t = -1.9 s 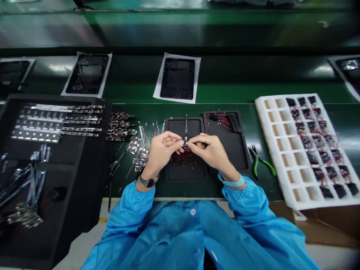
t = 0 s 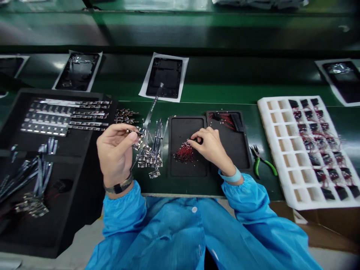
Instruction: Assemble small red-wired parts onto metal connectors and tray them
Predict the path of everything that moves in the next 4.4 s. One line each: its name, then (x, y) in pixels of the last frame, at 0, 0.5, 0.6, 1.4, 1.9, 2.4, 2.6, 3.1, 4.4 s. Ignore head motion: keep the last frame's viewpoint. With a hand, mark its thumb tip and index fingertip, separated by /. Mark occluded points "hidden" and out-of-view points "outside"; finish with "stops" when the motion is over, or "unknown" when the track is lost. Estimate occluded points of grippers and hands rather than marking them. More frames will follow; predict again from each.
small connector board with ribbon cable: (141, 133) (150, 135) (153, 134) (169, 138) (182, 144) (184, 148) (184, 151) (185, 153) (187, 158)
small red-wired part: hidden (182, 142) (183, 143) (187, 146) (186, 147) (186, 151) (186, 152) (186, 154) (188, 160)
left hand: (139, 133)/(133, 128) (149, 134)/(146, 129) (149, 134)/(148, 129) (168, 140)/(169, 133) (180, 146)/(182, 142) (182, 149)/(186, 147) (182, 152)/(187, 151) (182, 153)/(189, 153) (186, 158)/(189, 157)
right hand: (188, 141)/(191, 142) (184, 138)/(185, 140) (185, 136)/(187, 138) (189, 144)/(188, 145) (189, 147)/(188, 148) (187, 152)/(187, 155) (187, 155)/(187, 157) (188, 156)/(187, 158) (188, 161)/(189, 162)

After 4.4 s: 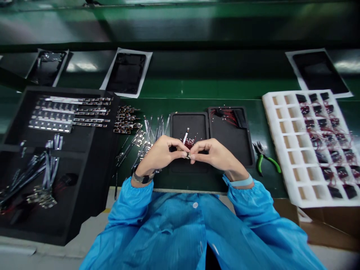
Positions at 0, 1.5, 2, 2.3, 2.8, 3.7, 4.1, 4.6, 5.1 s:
small connector board with ribbon cable: (188, 154) hidden (96, 77) stops
small connector board with ribbon cable: hidden hidden hidden hidden (142, 153) (184, 134) (195, 126) (197, 134) (196, 133)
left hand: (187, 154)/(190, 153) (94, 4)/(90, 13) (158, 160)/(158, 157) (156, 171)/(151, 164) (143, 159)/(144, 150) (182, 138)/(181, 137) (193, 131)/(197, 129) (197, 134)/(198, 138) (196, 134)/(198, 137)
right hand: (189, 157)/(190, 159) (236, 119)/(235, 118) (227, 119)/(228, 115) (214, 114)/(218, 111) (227, 108)/(224, 107) (200, 131)/(201, 131) (201, 130)/(197, 135) (197, 140)/(198, 147) (198, 137)/(199, 139)

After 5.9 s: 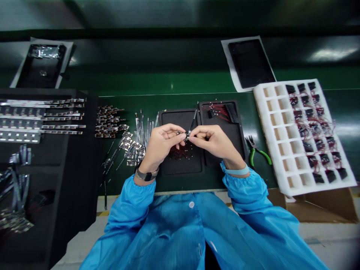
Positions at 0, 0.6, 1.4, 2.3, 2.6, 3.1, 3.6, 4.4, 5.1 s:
small connector board with ribbon cable: (187, 136) (188, 139) (177, 133) (146, 124) (150, 124) (159, 126) (170, 133) (182, 146) (182, 146)
small red-wired part: hidden hidden hidden hidden (175, 140) (182, 138) (183, 140) (183, 148) (184, 148)
left hand: (187, 136)/(185, 133) (188, 138)/(185, 136) (175, 134)/(171, 126) (156, 125)/(153, 122) (159, 125)/(155, 122) (164, 127)/(163, 126) (172, 135)/(174, 130) (180, 147)/(182, 147) (181, 146)/(182, 146)
right hand: (189, 140)/(191, 142) (188, 142)/(189, 144) (193, 134)/(190, 133) (174, 140)/(173, 140) (177, 140)/(176, 142) (184, 139)/(184, 140) (185, 141)/(186, 144) (185, 152)/(185, 153) (184, 150)/(186, 150)

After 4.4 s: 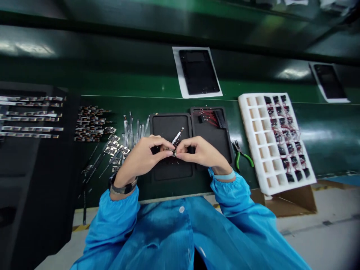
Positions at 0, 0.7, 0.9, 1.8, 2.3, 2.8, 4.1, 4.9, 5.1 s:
small connector board with ribbon cable: (174, 151) (175, 151) (174, 153) (203, 101) (191, 77) (156, 74) stops
small connector board with ribbon cable: hidden hidden hidden hidden hidden (121, 154) (156, 138) (176, 138) (176, 138)
small red-wired part: (175, 153) (176, 152) (176, 155) (198, 104) hidden hidden hidden hidden hidden
left hand: (172, 152)/(175, 151) (173, 151)/(175, 150) (174, 153)/(176, 152) (195, 103)/(204, 96) (174, 85)/(176, 80) (120, 157)/(122, 149) (155, 144)/(149, 141) (175, 138)/(176, 142) (174, 139)/(176, 142)
right hand: (177, 157)/(177, 157) (176, 154)/(178, 155) (177, 156)/(178, 157) (206, 118)/(207, 114) (201, 119)/(202, 116) unknown

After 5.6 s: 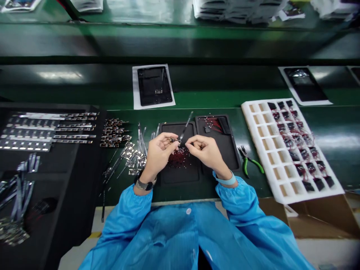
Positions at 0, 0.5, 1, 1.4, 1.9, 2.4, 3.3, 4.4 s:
small connector board with ribbon cable: (179, 140) (182, 144) (184, 142) (181, 145) (182, 147) stops
left hand: (179, 142)/(177, 138) (181, 142)/(180, 141) (183, 146)/(185, 147) (180, 144)/(179, 140) (182, 145)/(179, 143) stops
right hand: (186, 145)/(187, 147) (184, 147)/(184, 150) (184, 145)/(185, 149) (184, 148)/(185, 150) (183, 150)/(185, 153) (184, 153)/(186, 155) (184, 152)/(185, 154) (183, 151)/(183, 153)

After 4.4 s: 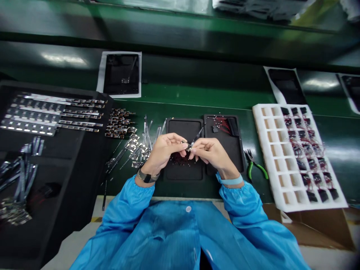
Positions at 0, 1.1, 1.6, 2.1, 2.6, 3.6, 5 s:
small connector board with ribbon cable: (189, 147) (161, 129) (163, 131) (167, 135) (177, 139) (186, 153) (187, 157)
small red-wired part: hidden hidden (181, 146) (183, 147) (190, 146) (188, 154) (188, 159)
left hand: (189, 145)/(186, 143) (159, 128)/(159, 125) (162, 128)/(162, 126) (166, 130)/(166, 128) (177, 136)/(178, 132) (185, 153)/(188, 152) (186, 156)/(187, 154)
right hand: (190, 150)/(190, 151) (183, 150)/(184, 151) (183, 146)/(184, 149) (187, 147)/(186, 145) (190, 145)/(190, 147) (187, 157)/(188, 159) (188, 159)/(188, 162)

